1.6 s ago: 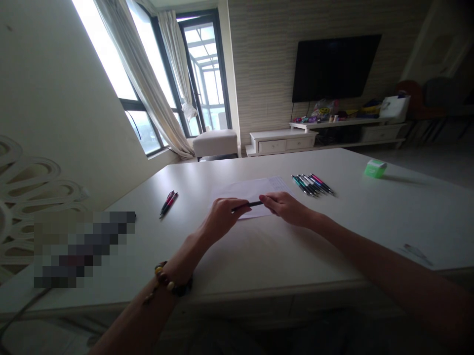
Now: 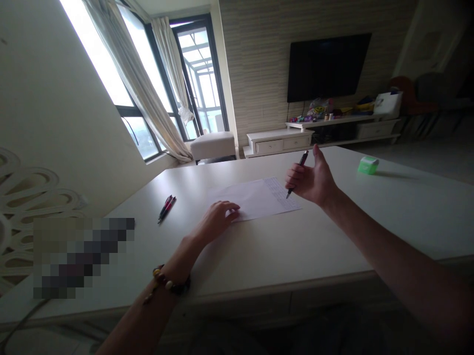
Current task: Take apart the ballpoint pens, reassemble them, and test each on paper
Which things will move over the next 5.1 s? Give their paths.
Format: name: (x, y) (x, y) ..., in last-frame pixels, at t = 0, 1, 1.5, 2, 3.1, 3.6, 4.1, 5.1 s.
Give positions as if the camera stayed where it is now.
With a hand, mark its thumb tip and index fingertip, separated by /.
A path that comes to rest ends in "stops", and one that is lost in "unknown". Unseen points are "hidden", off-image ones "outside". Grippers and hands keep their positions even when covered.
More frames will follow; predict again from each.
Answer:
purple ballpoint pen: (298, 174) (286, 182) (294, 184) (293, 184) (301, 175) (301, 176) (299, 181) hidden
white sheet of paper: (256, 198) (262, 233) (261, 233) (261, 233) (250, 216) (249, 210) stops
left hand: (240, 213)/(242, 210) (247, 222)/(246, 213) (247, 224)/(246, 214) (247, 224)/(246, 215) (246, 223)/(241, 206) (238, 216)/(238, 210) (242, 221)/(240, 210) (172, 209)/(169, 209)
right hand: (307, 149)/(304, 172) (281, 170)/(274, 186) (281, 191)/(278, 196) (282, 195)/(280, 201) (294, 182)/(297, 168) (298, 184)/(298, 173) (298, 186)/(296, 178) (294, 186)/(294, 185)

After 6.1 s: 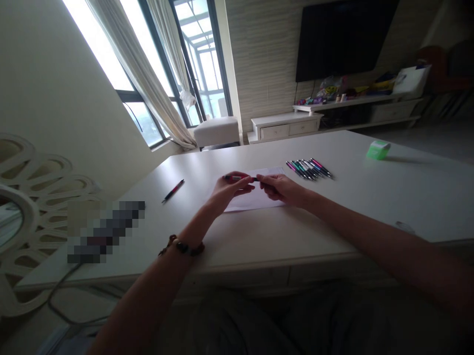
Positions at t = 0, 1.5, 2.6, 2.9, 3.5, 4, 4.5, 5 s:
red ballpoint pen (barrel): (243, 178) (252, 186) (247, 185) stops
left hand: (252, 179)/(250, 178) (258, 188)/(257, 197) (250, 187)/(251, 185) (251, 189)/(252, 188) (251, 189)/(252, 187) (250, 188)/(251, 188) stops
right hand: (259, 175)/(263, 188) (267, 172)/(278, 183) (259, 180)/(261, 189) (259, 183)/(260, 189) (258, 184)/(258, 189) (259, 182)/(259, 186) stops

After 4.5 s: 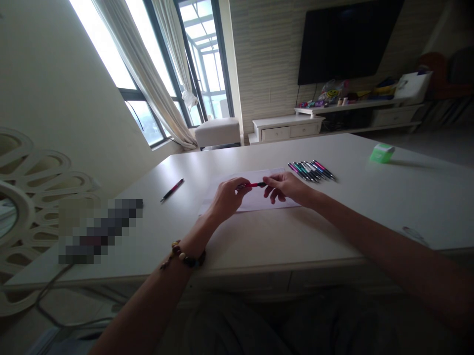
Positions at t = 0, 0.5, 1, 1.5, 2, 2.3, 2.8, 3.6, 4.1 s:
right hand: (262, 182)/(261, 185) (262, 182)/(261, 184) (260, 186)/(260, 188) (260, 184)/(261, 191) (260, 190)/(261, 190) (258, 190)/(261, 187) (259, 187)/(260, 190) (257, 191)/(259, 197) (256, 195)/(257, 193)

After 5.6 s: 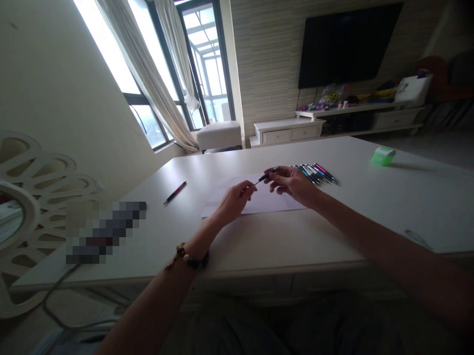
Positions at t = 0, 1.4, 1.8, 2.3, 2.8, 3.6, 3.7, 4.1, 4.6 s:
red ballpoint pen (barrel): (246, 191) (246, 192) (244, 191) (239, 188) (242, 192) (239, 190) (239, 190) (239, 190) (240, 201)
black pen grip section: (265, 177) (270, 198) stops
thin ink refill: (256, 183) (263, 182) (262, 181) (252, 177) (256, 186) (266, 193) (255, 200) stops
left hand: (253, 189)/(256, 193) (252, 191)/(254, 198) (250, 190)/(253, 198) (244, 186)/(247, 193) (248, 191)/(250, 196) (247, 187)/(250, 188) (245, 191)/(249, 186) (244, 194)/(243, 181) (229, 190)/(234, 182)
right hand: (270, 176)/(266, 175) (273, 171)/(273, 176) (272, 173)/(274, 178) (265, 187)/(271, 193) (271, 182)/(272, 188) (265, 182)/(271, 192) (266, 181)/(271, 191) (269, 180)/(272, 189) (270, 180)/(273, 187)

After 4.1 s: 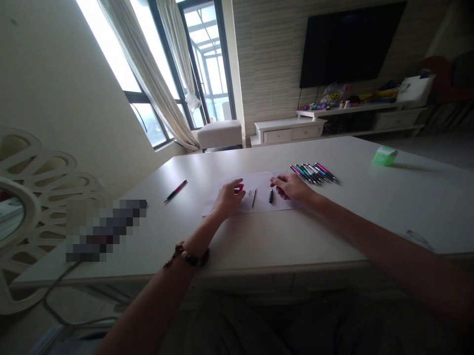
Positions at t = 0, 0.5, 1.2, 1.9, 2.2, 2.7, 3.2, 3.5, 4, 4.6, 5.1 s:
red ballpoint pen (barrel): (239, 188) (241, 200) (238, 193) (247, 199) (248, 199) (249, 201) (251, 194) (249, 190) (249, 191) stops
thin ink refill: (254, 198) (254, 198) (254, 198) (254, 197) (255, 197) (255, 198) (258, 186) (270, 172) (265, 175) (254, 185) (255, 181)
left hand: (244, 193)/(244, 180) (230, 189)/(234, 180) (239, 194)/(239, 186) (249, 204)/(248, 204) (248, 205)/(246, 206) (248, 205)/(246, 206) (257, 195)/(252, 202) (256, 190)/(256, 197) (258, 191)/(253, 201) (260, 192)/(257, 203) (263, 190)/(268, 196)
right hand: (269, 179)/(272, 188) (270, 179)/(273, 186) (272, 180)/(273, 187) (272, 180)/(273, 188) (272, 181)/(273, 188) (272, 181)/(273, 188) (265, 184)/(265, 189) (274, 168)/(273, 173) (271, 171)/(269, 174) (263, 184)/(260, 184) (260, 187)/(256, 188)

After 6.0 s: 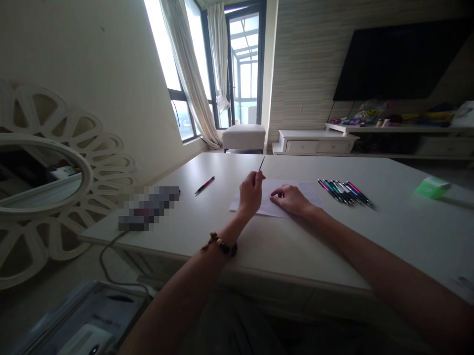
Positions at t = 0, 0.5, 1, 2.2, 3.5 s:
red ballpoint pen (barrel): (256, 178) (263, 184) (261, 185) (265, 192) (265, 194)
black pen grip section: (299, 207) (299, 207) (299, 207) (299, 207) (296, 188)
thin ink refill: (261, 166) (273, 174) (270, 177) (280, 185) (277, 188)
small pen spring: (273, 196) (274, 195) (275, 194) (289, 181) hidden
left hand: (261, 173)/(265, 181) (270, 181)/(272, 185) (269, 183)/(268, 188) (273, 191)/(272, 196) (272, 194)/(270, 197)
right hand: (270, 198)/(270, 196) (271, 195)/(269, 197) (274, 197)/(273, 198) (290, 182)/(287, 177) (290, 189)/(292, 188)

